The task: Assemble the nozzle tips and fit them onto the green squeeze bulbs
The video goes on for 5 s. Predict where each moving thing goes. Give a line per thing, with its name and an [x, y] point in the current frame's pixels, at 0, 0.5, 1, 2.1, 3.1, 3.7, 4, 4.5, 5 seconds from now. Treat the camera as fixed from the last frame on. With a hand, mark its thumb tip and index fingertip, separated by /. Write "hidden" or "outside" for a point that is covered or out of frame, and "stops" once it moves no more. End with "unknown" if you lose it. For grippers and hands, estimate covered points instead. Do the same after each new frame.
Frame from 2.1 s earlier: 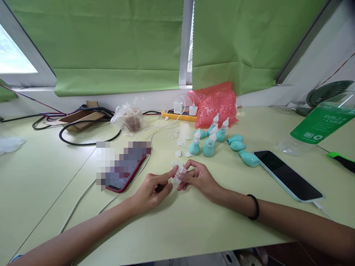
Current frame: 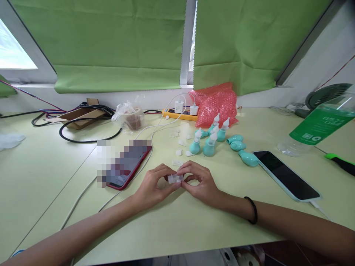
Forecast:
teal squeeze bulb: [249, 159] [249, 159] [247, 156] [201, 178] [195, 176] [196, 185] stops
clear plastic tube: [174, 179] [169, 174] [171, 170] [177, 178] [175, 178] [176, 187] [178, 186] [182, 191] [182, 190]
left hand: [180, 184]/[181, 178] [177, 178]/[177, 173] [174, 175]/[176, 167] [178, 184]/[176, 178] [177, 184]/[179, 177] [178, 191]/[182, 187] [181, 194]/[183, 186] [180, 196]/[188, 189] [177, 194]/[186, 186]
right hand: [181, 182]/[176, 178] [190, 169]/[186, 161] [237, 155]/[241, 149] [203, 185]/[195, 174] [190, 180]/[187, 172] [191, 184]/[187, 182] [191, 185]/[187, 181] [192, 193]/[185, 186] [191, 193]/[186, 187]

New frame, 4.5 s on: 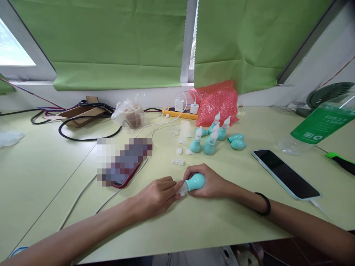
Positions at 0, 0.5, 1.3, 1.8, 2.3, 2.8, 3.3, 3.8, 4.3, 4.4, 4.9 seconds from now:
teal squeeze bulb: [196, 182] [195, 182] [194, 182] [202, 168] [198, 170] [198, 175] [196, 176] [198, 177] [197, 174] [196, 174] [169, 133]
clear plastic tube: [182, 189] [182, 188] [180, 189] [183, 162] [181, 165] [182, 169] [181, 171] [183, 173] [182, 170] [182, 170] [167, 123]
translucent white nozzle tip: [179, 151] [179, 151] [179, 150] [177, 144] [175, 163] [177, 166] [177, 168] [179, 170] [178, 168] [178, 166] [166, 116]
left hand: [181, 194]/[189, 187] [177, 192]/[187, 184] [186, 151]/[185, 145] [180, 148]/[179, 145] [175, 161]/[179, 162] [175, 164]/[180, 168] [176, 164]/[180, 172] [178, 166]/[175, 188] [178, 164]/[177, 183] [178, 161]/[178, 176] [169, 113]/[167, 121]
right hand: [192, 191]/[186, 185] [191, 191]/[186, 185] [187, 196]/[183, 184] [190, 172]/[192, 166] [188, 173]/[188, 170] [187, 177]/[188, 170] [186, 179]/[186, 171] [186, 180]/[187, 174] [185, 178]/[187, 172] [185, 179]/[186, 172] [186, 185]/[183, 178]

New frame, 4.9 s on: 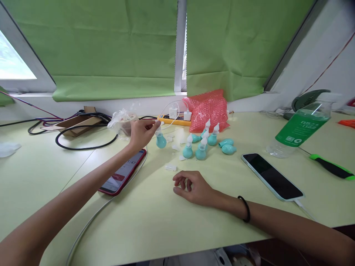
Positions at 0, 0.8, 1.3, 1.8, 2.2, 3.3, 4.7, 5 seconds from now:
clear plastic tube: [169, 168] [171, 172] [163, 175] [165, 179] [163, 178] [168, 179] stops
small white connector plug: [175, 168] hidden hidden hidden [188, 167] [175, 178] [172, 180] [171, 181]
left hand: [160, 123]/[158, 130] [171, 176]/[175, 171] [166, 179]/[165, 174] [166, 182]/[169, 176] [163, 181]/[168, 177] [169, 184]/[174, 177] [170, 184]/[173, 180] [169, 184]/[172, 181]
right hand: [176, 190]/[173, 183] [195, 163]/[194, 164] [198, 161]/[198, 164] [196, 161]/[197, 162] [186, 168]/[188, 170] [177, 178]/[175, 177] [175, 183]/[169, 183] [175, 184]/[168, 182]

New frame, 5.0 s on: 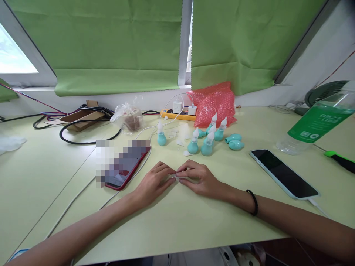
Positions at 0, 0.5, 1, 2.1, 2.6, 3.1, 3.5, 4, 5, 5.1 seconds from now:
right hand: [182, 180]/[174, 178] [181, 179]/[174, 177] [181, 179]/[176, 178] [182, 180]/[180, 172] [185, 179]/[182, 174] [183, 181]/[181, 178] [182, 182]/[182, 180] [182, 183]/[182, 179] [204, 153]/[204, 152] [218, 137]/[217, 134]

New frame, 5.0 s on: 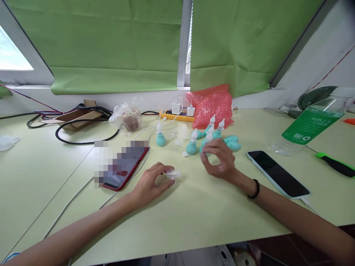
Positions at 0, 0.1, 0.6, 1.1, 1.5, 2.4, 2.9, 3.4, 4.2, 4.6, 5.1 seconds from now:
teal squeeze bulb: [234, 146] [234, 146] [231, 145] [220, 180] [188, 169] [188, 179] [189, 183] [189, 183] [184, 178] [176, 177] [157, 180]
clear plastic tube: [171, 174] [171, 174] [169, 174] [171, 174] [168, 176] [169, 179] [171, 186] [174, 187] [167, 172] [164, 167] [159, 161]
small white connector plug: [179, 175] [178, 173] [176, 174] [178, 173] [175, 176] [177, 179] [177, 184] [176, 180] [173, 173] [168, 168] hidden
left hand: [173, 180]/[174, 171] [174, 179]/[174, 172] [171, 180]/[171, 171] [173, 179]/[173, 172] [169, 180]/[172, 174] [176, 186]/[177, 180] [176, 189]/[175, 186] [173, 190]/[178, 188] [174, 178]/[176, 177] [170, 171]/[170, 169] [160, 164]/[165, 161]
right hand: [203, 154]/[203, 152] [216, 138]/[216, 135] [232, 150]/[233, 141] [224, 179]/[211, 173] [197, 176]/[189, 163] [186, 182]/[181, 177] [186, 183]/[180, 181] [185, 192]/[181, 188] [181, 188]/[175, 170] [191, 171]/[189, 162] [186, 163]/[181, 158]

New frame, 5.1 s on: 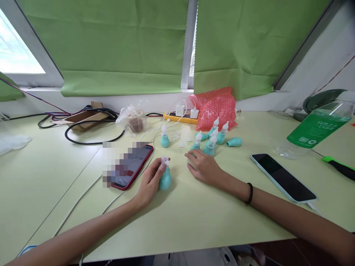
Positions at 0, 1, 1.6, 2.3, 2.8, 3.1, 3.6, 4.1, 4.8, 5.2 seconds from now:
teal squeeze bulb: [165, 180] [163, 177] [164, 178] [166, 182] [166, 186] [166, 185] [165, 186] [166, 188] [167, 188] [175, 161]
clear plastic tube: [165, 162] [174, 172] [175, 174] [178, 179] [178, 181] [177, 180] [177, 180] [177, 182] [178, 183] [179, 148]
translucent white nozzle tip: [189, 157] [188, 161] [182, 171] [185, 175] [185, 178] [183, 176] [184, 177] [183, 178] [184, 178] [181, 141]
left hand: [167, 165]/[171, 162] [177, 176]/[174, 172] [178, 179]/[177, 175] [179, 183]/[180, 177] [178, 184]/[180, 178] [178, 184]/[180, 176] [178, 184]/[180, 177] [176, 185]/[179, 177] [177, 185]/[180, 177] [172, 179]/[170, 159]
right hand: [190, 164]/[186, 159] [188, 164]/[186, 160] [188, 173]/[187, 166] [192, 178]/[187, 171] [191, 180]/[185, 172] [187, 178]/[183, 171] [189, 178]/[185, 181] [189, 179]/[186, 186] [188, 182]/[184, 182] [180, 140]/[180, 146]

